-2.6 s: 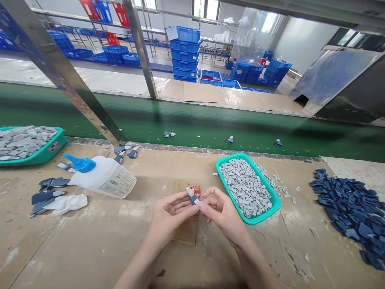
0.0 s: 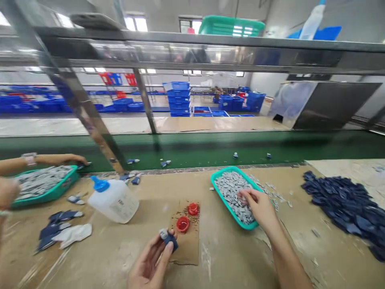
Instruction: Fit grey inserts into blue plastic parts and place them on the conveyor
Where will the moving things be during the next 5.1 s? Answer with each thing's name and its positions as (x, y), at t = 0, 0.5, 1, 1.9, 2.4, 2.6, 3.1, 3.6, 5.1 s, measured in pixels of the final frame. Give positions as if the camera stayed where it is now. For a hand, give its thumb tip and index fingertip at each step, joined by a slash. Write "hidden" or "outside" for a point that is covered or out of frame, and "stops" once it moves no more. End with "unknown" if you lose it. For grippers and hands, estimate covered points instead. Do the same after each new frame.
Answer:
blue plastic part with grey tip: (169, 238) (162, 232) (157, 226) (155, 225) (168, 222) (173, 224) (183, 174) hidden (152, 161)
blue plastic part with grey tip: (236, 155) (236, 155) (236, 155) (236, 155) (236, 155) (236, 155) (236, 155) (236, 155) (166, 238)
small grey insert: hidden hidden (212, 202) (192, 212) (185, 235) (188, 237) hidden hidden hidden
small grey insert: (212, 189) (212, 189) (212, 189) (212, 189) (212, 189) (212, 189) (212, 189) hidden (195, 207)
right hand: (241, 190)/(238, 195) (240, 190)/(239, 189) (214, 201)/(215, 204) (194, 212)/(196, 216) (187, 233)/(190, 237) (187, 236)/(195, 236) (221, 190)/(218, 191) (208, 184)/(203, 185) (195, 206)/(197, 210)

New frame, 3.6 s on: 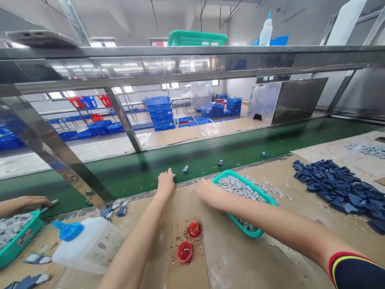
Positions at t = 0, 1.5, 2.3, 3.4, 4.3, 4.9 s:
blue plastic part with grey tip: (185, 169) (166, 277) (191, 263) hidden (151, 184) (151, 184)
blue plastic part with grey tip: (220, 163) (220, 163) (220, 163) (220, 163) (197, 171) (150, 252)
small grey insert: hidden (198, 228) (192, 255) hidden hidden hidden
left hand: (178, 176)/(175, 171) (166, 280)/(157, 272) (190, 260)/(181, 253) (174, 177)/(172, 169) (196, 180)/(192, 180) (159, 248)/(167, 237)
right hand: (207, 197)/(203, 199) (198, 227)/(200, 231) (193, 252)/(197, 257) (228, 198)/(228, 203) (232, 186)/(227, 190) (202, 230)/(205, 230)

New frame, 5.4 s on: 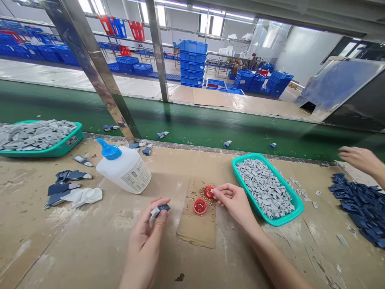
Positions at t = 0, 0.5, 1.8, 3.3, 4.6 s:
blue plastic part with grey tip: (160, 210) (202, 206) (199, 132) (169, 122) (169, 122)
blue plastic part with grey tip: (227, 144) (227, 144) (227, 144) (182, 206) (207, 205)
small grey insert: (213, 190) (216, 201) hidden hidden hidden
small grey insert: hidden hidden hidden (216, 188) (217, 210)
left hand: (165, 211)/(166, 202) (198, 210)/(190, 201) (198, 132)/(198, 127) (189, 208)/(184, 197) (219, 218)/(214, 199)
right hand: (213, 189)/(215, 193) (220, 201)/(221, 205) (257, 174)/(255, 177) (217, 189)/(216, 192) (216, 212)/(219, 207)

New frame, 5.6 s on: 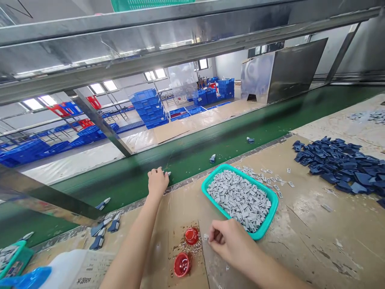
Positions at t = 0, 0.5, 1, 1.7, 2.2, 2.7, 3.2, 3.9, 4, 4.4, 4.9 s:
blue plastic part with grey tip: (114, 224) (97, 208) stops
blue plastic part with grey tip: (168, 173) (175, 189) (141, 284) (171, 277) (183, 280) (191, 277) (189, 288) (175, 174) (177, 173) (163, 183) (163, 183)
blue plastic part with grey tip: (213, 158) (213, 158) (213, 158) (213, 158) (213, 158) (213, 158) (213, 158) (176, 175) (172, 177) (159, 183) (155, 225)
small grey insert: (206, 236) (206, 236) (206, 236) (200, 236) (195, 236) (182, 269) outside hidden hidden hidden hidden
small grey insert: hidden hidden hidden hidden hidden hidden hidden hidden hidden (216, 209) (191, 240)
left hand: (167, 173)/(163, 167) (176, 194)/(176, 190) outside outside/(151, 285) outside outside outside (182, 179)/(175, 169) (181, 177)/(175, 168) (162, 178)/(158, 176) (168, 226)/(167, 213)
right hand: (215, 243)/(208, 242) (207, 238)/(206, 245) (232, 246)/(233, 250) (228, 256)/(225, 255) (191, 237)/(198, 238) (178, 266)/(186, 269) outside/(188, 278) (224, 200)/(227, 204) (225, 200)/(226, 204) (219, 209)/(217, 210) (191, 240)/(197, 242)

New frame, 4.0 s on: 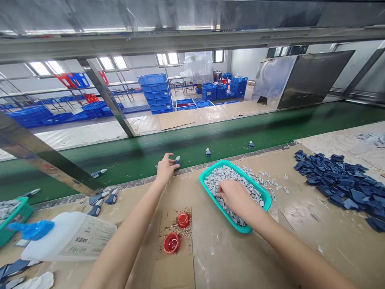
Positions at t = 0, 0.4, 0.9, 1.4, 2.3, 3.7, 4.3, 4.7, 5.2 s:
blue plastic part with grey tip: (177, 161) (52, 194) stops
blue plastic part with grey tip: (176, 162) (158, 166) (155, 200) (154, 257) (169, 250) hidden (103, 183) stops
blue plastic part with grey tip: (208, 151) (208, 151) (208, 151) (208, 151) (208, 151) (161, 166) (150, 228) (150, 230) (163, 234)
small grey insert: hidden (211, 199) (182, 222) (181, 226) (184, 252) hidden hidden hidden hidden
small grey insert: hidden hidden hidden hidden hidden hidden (183, 222) (181, 223) (174, 231)
left hand: (180, 165)/(175, 156) (161, 163)/(157, 160) (163, 206)/(163, 195) (163, 261)/(156, 245) (187, 259)/(181, 243) (163, 168)/(161, 167) (155, 230)/(154, 218) (156, 234)/(155, 222) (171, 240)/(164, 232)
right hand: (219, 193)/(219, 197) (213, 198)/(211, 200) (183, 222)/(187, 225) (182, 229)/(186, 231) (184, 247)/(193, 241) (224, 190)/(223, 190) (183, 223)/(186, 224) (181, 224)/(185, 224) (176, 234)/(179, 233)

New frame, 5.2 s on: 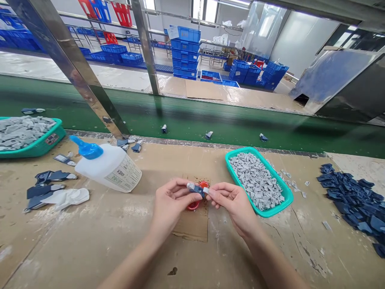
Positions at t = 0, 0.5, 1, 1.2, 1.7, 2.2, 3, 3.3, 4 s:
blue plastic part with grey tip: (196, 189) (209, 187) (208, 142) (200, 138) (177, 128) stops
blue plastic part with grey tip: (209, 135) (209, 135) (209, 135) (209, 135) (195, 126) (208, 165) (190, 182) (196, 187) (216, 190)
small grey insert: hidden hidden hidden hidden hidden (219, 184) (209, 183) (205, 192) (209, 197)
left hand: (202, 196)/(193, 187) (209, 199)/(204, 188) (198, 148)/(200, 136) (201, 141)/(209, 128) (189, 128)/(186, 124) (192, 178)/(184, 165) (193, 191)/(183, 183) (198, 197)/(188, 189) (211, 205)/(203, 194)
right hand: (211, 192)/(208, 193) (209, 196)/(214, 196) (249, 175)/(247, 174) (248, 175)/(244, 176) (264, 167)/(256, 167) (223, 184)/(219, 184) (211, 183)/(211, 187) (209, 191)/(207, 194) (210, 196)/(216, 195)

